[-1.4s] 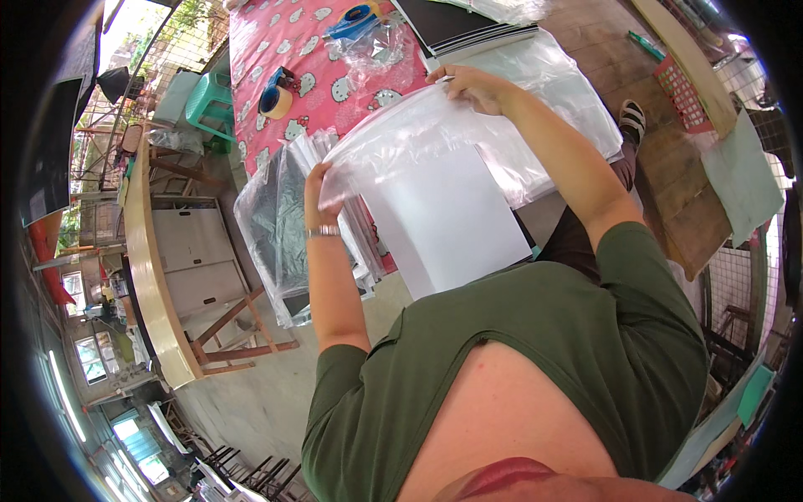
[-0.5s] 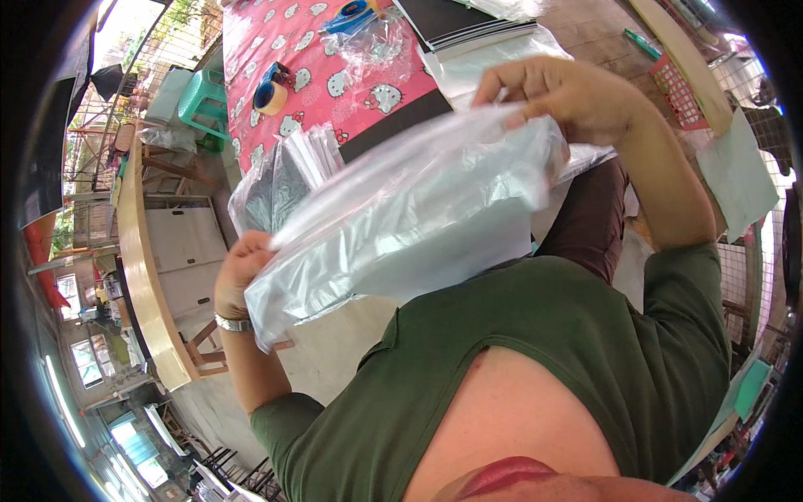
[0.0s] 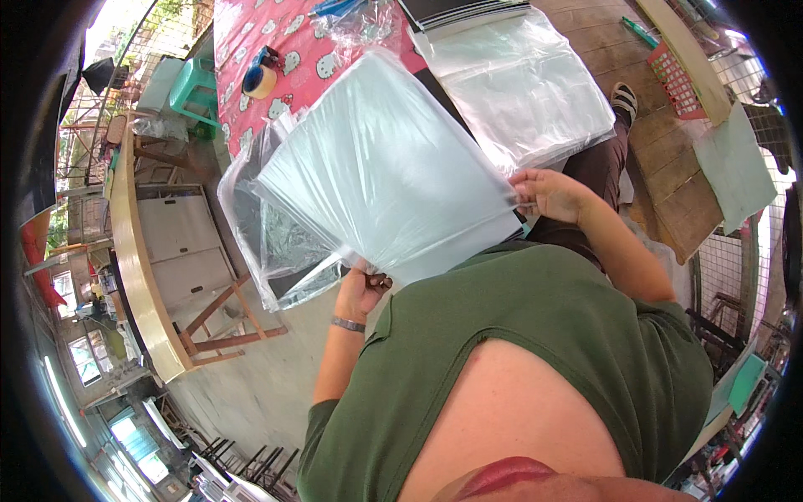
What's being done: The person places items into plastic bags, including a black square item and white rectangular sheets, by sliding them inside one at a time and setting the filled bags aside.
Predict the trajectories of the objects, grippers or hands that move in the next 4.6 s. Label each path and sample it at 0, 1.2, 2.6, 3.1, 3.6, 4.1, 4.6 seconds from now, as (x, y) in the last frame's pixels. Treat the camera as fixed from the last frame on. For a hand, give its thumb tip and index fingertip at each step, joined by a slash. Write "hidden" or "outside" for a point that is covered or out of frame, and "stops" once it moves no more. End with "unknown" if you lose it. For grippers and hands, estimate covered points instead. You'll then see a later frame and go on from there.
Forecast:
white rectangular sheet: (386, 173) (363, 186) (275, 205) stops
clear plastic bag: (383, 169) (360, 189) (273, 205) stops
clear plastic bag: (514, 90) (514, 90) (519, 125) (488, 193) (462, 192) (428, 207) (449, 155)
left hand: (370, 257)/(372, 263) (323, 287)/(330, 291) (371, 209)/(333, 190) (430, 164)/(428, 156) (379, 156)/(394, 156) (331, 189)/(346, 182) (381, 209)/(396, 190)
right hand: (520, 186)/(511, 183) (504, 209)/(507, 205) (484, 198)/(490, 193) (468, 157)/(468, 155) (483, 181)/(475, 190) (488, 144)/(484, 149) (477, 92)/(459, 82)

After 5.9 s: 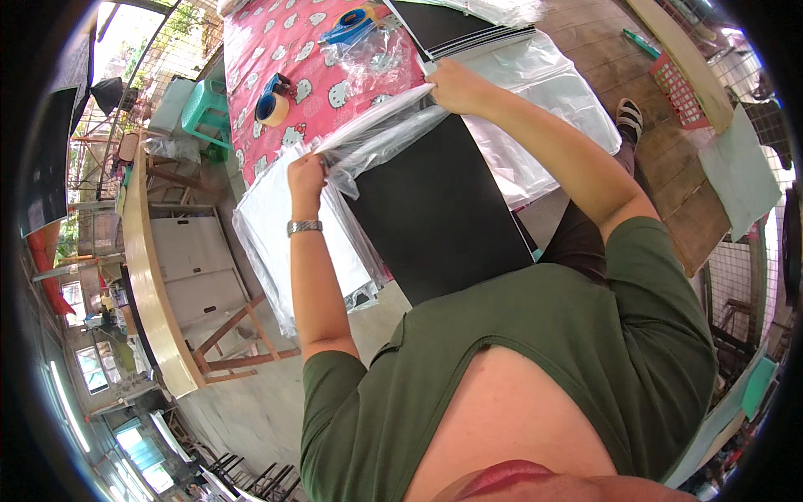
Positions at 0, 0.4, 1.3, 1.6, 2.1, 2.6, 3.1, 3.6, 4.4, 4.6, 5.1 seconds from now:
black sheet: (439, 211) (429, 220) (378, 201) (411, 203) (423, 219) (302, 240) (297, 254) stops
clear plastic bag: (376, 132) (364, 166) (378, 197) (410, 207) (423, 223) (303, 246) (297, 254) stops
clear plastic bag: hidden hidden (524, 123) (524, 123) (524, 123) (518, 124) (516, 125) (524, 126) (474, 254) (468, 259) (422, 218)
left hand: (319, 157)/(327, 159) (286, 194)/(289, 209) (347, 265)/(357, 263) (390, 301)/(395, 309) (421, 321)/(426, 326) (300, 329)/(299, 325) (289, 287)/(276, 286) (519, 151)/(520, 135) (378, 206)/(394, 192) (327, 232)/(354, 222) (336, 227)/(349, 209)
right hand: (436, 93)/(439, 91) (438, 100)/(434, 98) (518, 201)/(500, 191) (530, 233)/(526, 230) (534, 258)/(537, 252) (516, 182)/(516, 178) (517, 156)/(521, 148) (521, 145)/(521, 140) (509, 231)/(501, 237) (567, 222)/(543, 229) (498, 164)/(492, 166)

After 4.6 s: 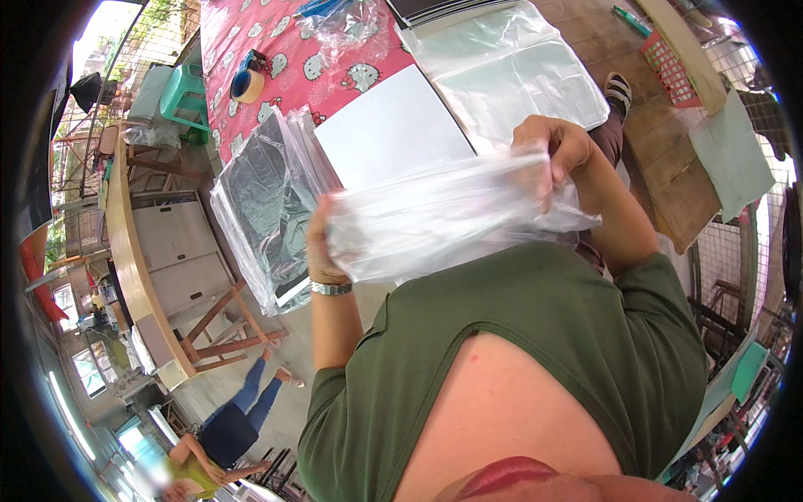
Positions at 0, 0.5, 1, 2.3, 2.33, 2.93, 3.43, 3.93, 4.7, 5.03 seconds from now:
white rectangular sheet: (395, 136) (395, 136) (395, 136) (442, 300) (448, 296) (411, 182) (427, 160) (393, 165) (267, 218) (267, 218)
clear plastic bag: (445, 216) (398, 177) (399, 147) (434, 301) (443, 297) (410, 184) (426, 161) (392, 165) (267, 218) (267, 218)
left hand: (303, 199)/(331, 187) (312, 193)/(326, 175) (296, 176)/(312, 163) (320, 304)/(320, 308) (330, 295)/(331, 299) (394, 285)/(398, 288) (381, 254)/(368, 251) (349, 264)/(345, 261) (309, 223)/(297, 216) (465, 127)/(469, 118)
right hand: (554, 183)/(529, 190) (481, 125)/(475, 128) (461, 90)/(440, 95) (536, 213)/(503, 198) (533, 207)/(504, 195) (522, 215)/(517, 215) (513, 158)/(521, 158) (492, 151)/(495, 144) (501, 154)/(514, 146) (507, 149)/(510, 140)

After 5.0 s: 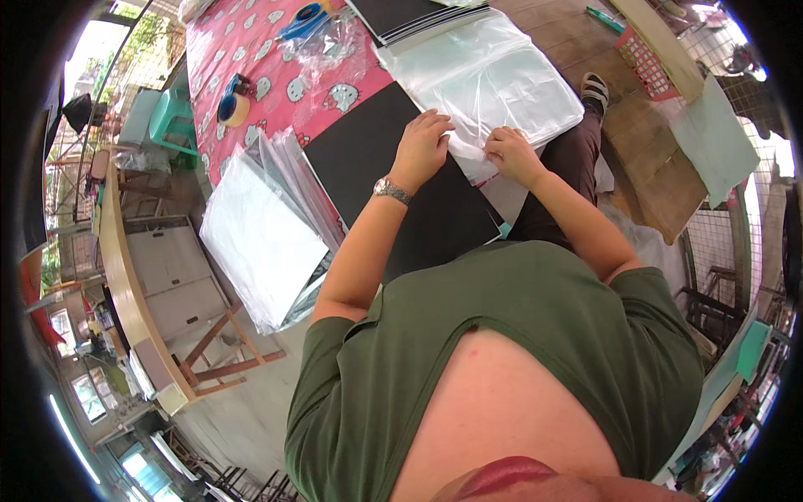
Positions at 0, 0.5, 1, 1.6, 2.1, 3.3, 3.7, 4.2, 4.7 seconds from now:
black sheet: (376, 169) (376, 169) (376, 169) (376, 169) (376, 169) (376, 169) (376, 169) (384, 194) (414, 303)
clear plastic bag: (483, 94) (489, 100) (503, 99) (474, 154) (428, 193) (370, 127) (343, 125) (335, 118) (355, 264)
left hand: (448, 139)/(451, 130) (482, 140)/(485, 121) (485, 134)/(483, 130) (447, 157)/(432, 154) (323, 203)/(337, 199) (302, 172)/(318, 165) (301, 147)/(301, 150) (282, 139)/(295, 140) (253, 350)/(264, 345)
right hand: (489, 158)/(492, 149) (496, 131)/(494, 124) (505, 110)/(496, 102) (451, 108)/(450, 110) (462, 108)/(468, 130) (430, 60)/(415, 60) (394, 87)/(394, 82) (398, 76)/(403, 69) (549, 238)/(506, 193)

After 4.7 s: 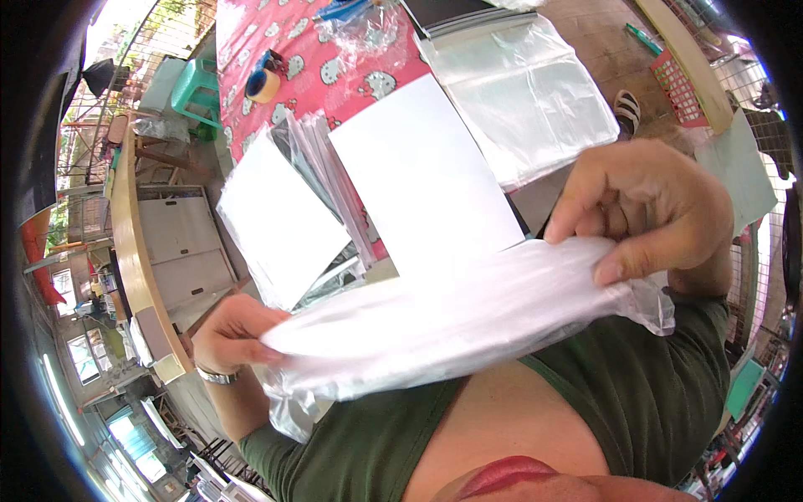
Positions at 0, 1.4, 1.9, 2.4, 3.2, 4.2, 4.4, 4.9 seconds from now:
black sheet: (452, 320) (317, 200) (289, 219) stops
clear plastic bag: (452, 320) (317, 199) (289, 219) stops
clear plastic bag: (524, 100) (527, 100) (526, 107) (524, 99) (528, 110) (463, 185) (419, 164) (417, 165)
left hand: (269, 349)/(280, 343) (269, 294)/(271, 294) (269, 294)/(263, 304) (502, 146)/(515, 121) (518, 122)/(512, 117) (397, 211)/(404, 205) (334, 168)/(353, 157) (311, 162)/(332, 149)
right hand: (600, 275)/(560, 220) (511, 164)/(520, 159) (519, 158)/(527, 152) (514, 151)/(527, 136) (545, 120)/(544, 118) (498, 87)/(496, 102) (476, 112)/(483, 127) (467, 96)/(452, 101)

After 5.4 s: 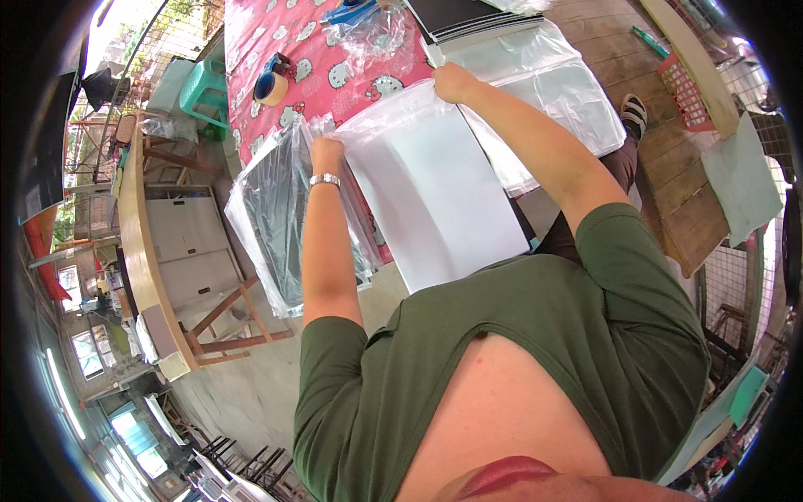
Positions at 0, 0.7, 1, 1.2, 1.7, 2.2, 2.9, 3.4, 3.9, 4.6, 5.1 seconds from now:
white rectangular sheet: (435, 195) (393, 237) (392, 212) (383, 207) (422, 209) (421, 202) (287, 234) (287, 242) stops
clear plastic bag: (389, 115) (351, 247) (380, 217) (379, 208) (422, 213) (420, 205) (287, 234) (287, 242) stops
clear plastic bag: hidden hidden hidden (519, 109) (519, 109) (519, 109) (512, 112) (517, 107) (527, 114) (461, 204) (455, 188)
left hand: (325, 148)/(327, 150) (253, 273)/(262, 249) (343, 274)/(348, 283) (360, 283)/(364, 290) (408, 305)/(413, 305) (411, 302)/(410, 302) (276, 327)/(272, 328) (487, 155)/(487, 128) (504, 132)/(501, 131) (397, 215)/(408, 208) (369, 208)/(377, 196)
right hand: (428, 87)/(429, 84) (488, 127)/(456, 116) (515, 185)/(498, 177) (518, 211)/(510, 206) (530, 244)/(529, 241) (528, 144)/(532, 136) (517, 167)/(523, 159) (517, 143)/(514, 128) (530, 113)/(525, 108) (503, 98)/(491, 109) (465, 98)/(466, 110)

